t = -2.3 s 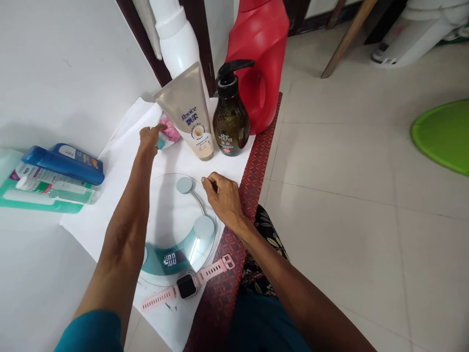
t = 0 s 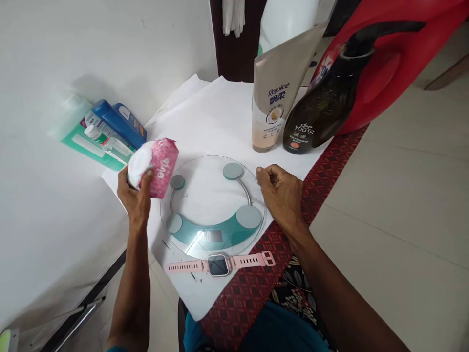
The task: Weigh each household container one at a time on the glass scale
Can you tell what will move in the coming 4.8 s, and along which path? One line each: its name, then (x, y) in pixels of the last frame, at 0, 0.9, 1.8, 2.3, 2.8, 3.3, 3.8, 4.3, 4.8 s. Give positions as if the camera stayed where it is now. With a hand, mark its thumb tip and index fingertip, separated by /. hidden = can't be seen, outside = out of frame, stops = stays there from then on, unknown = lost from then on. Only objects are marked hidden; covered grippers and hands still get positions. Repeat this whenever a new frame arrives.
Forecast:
pink wet wipes pack: (154, 166) (145, 154) stops
beige Rejoice conditioner tube: (278, 90) (278, 90) (271, 90) (174, 147) (166, 168) (163, 160) (147, 162) (93, 160) (97, 149)
left hand: (153, 169)/(138, 165) (212, 133)/(191, 117) (295, 42)/(273, 63) (189, 124)/(168, 124) (132, 166)/(168, 162) (114, 182)/(145, 176) (179, 176)/(172, 176) (118, 163)/(107, 169) (119, 151)/(107, 160)

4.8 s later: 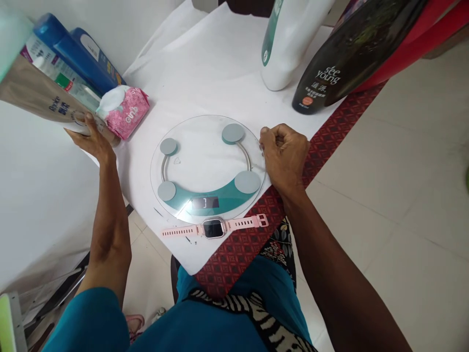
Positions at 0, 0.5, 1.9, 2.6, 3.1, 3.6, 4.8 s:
dark olive pump bottle: (353, 54) (353, 54) (150, 99) (184, 128) (182, 130) (182, 130) (122, 46)
left hand: (86, 105)/(72, 119) (181, 49)/(151, 40) (209, 119)/(170, 99) (188, 163)/(174, 111) (70, 141)/(114, 122) (179, 157)/(151, 116) (146, 32)/(126, 43)

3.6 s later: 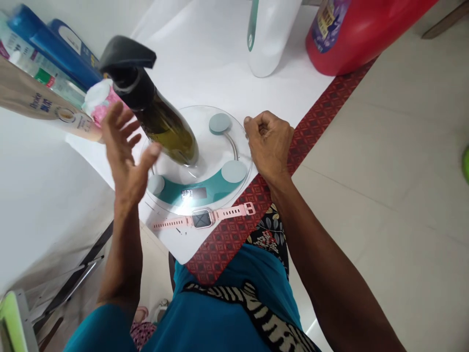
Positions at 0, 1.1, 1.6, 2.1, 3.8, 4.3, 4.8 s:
dark olive pump bottle: (161, 121) (101, 41) (101, 37) stops
large white detergent bottle: (270, 32) (270, 32) (270, 32) outside (131, 57) (128, 61) (134, 65)
left hand: (155, 146)/(129, 108) (125, 22)/(107, 36) outside outside (20, 109)/(63, 77) (44, 141)/(94, 172) (51, 101)/(115, 119)

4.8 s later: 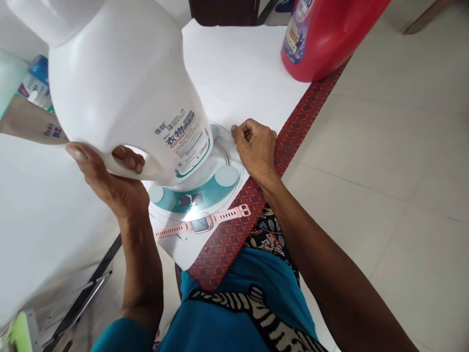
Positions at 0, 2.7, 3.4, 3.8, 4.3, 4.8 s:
large white detergent bottle: (130, 96) (48, 105) stops
large red detergent bottle: (328, 34) outside outside (142, 76) (138, 104) (138, 105)
left hand: (67, 133)/(115, 140) outside unknown
right hand: (231, 126)/(237, 140) (231, 131)/(231, 140) (230, 122)/(228, 133) (231, 124)/(233, 136) (231, 125)/(237, 138) (230, 123)/(235, 139)

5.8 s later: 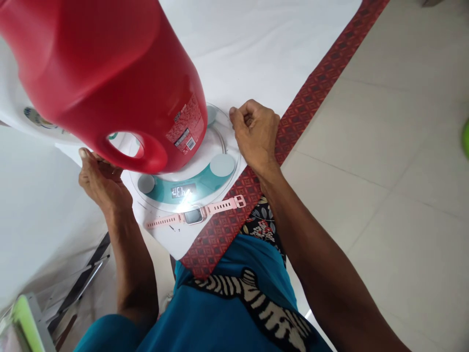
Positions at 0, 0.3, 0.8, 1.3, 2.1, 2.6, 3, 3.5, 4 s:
large white detergent bottle: (16, 98) (16, 98) (16, 98) (16, 98) (16, 98) (16, 98) (16, 98) outside hidden
large red detergent bottle: (114, 78) (114, 78) (111, 73) outside (99, 19) stops
left hand: (85, 141)/(103, 167) (73, 139)/(105, 153) (44, 104)/(109, 153) outside/(14, 54) (57, 19)/(92, 62) (133, 81)/(103, 75) (32, 130)/(5, 137) (19, 111)/(37, 135) outside/(5, 207)

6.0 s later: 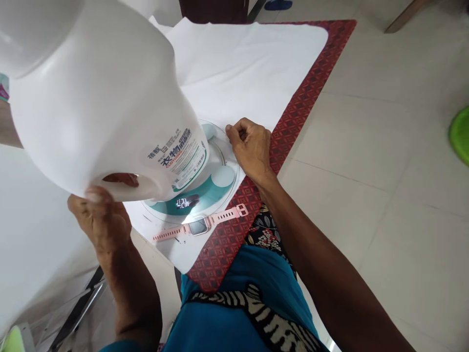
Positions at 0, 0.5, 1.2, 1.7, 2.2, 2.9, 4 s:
beige Rejoice conditioner tube: (8, 127) (8, 127) (8, 127) (8, 127) (40, 138) (93, 132) (155, 118)
large white detergent bottle: (110, 103) outside outside outside stops
right hand: (224, 124)/(231, 140) (225, 124)/(229, 137) (224, 126)/(221, 136) (225, 129)/(232, 143) stops

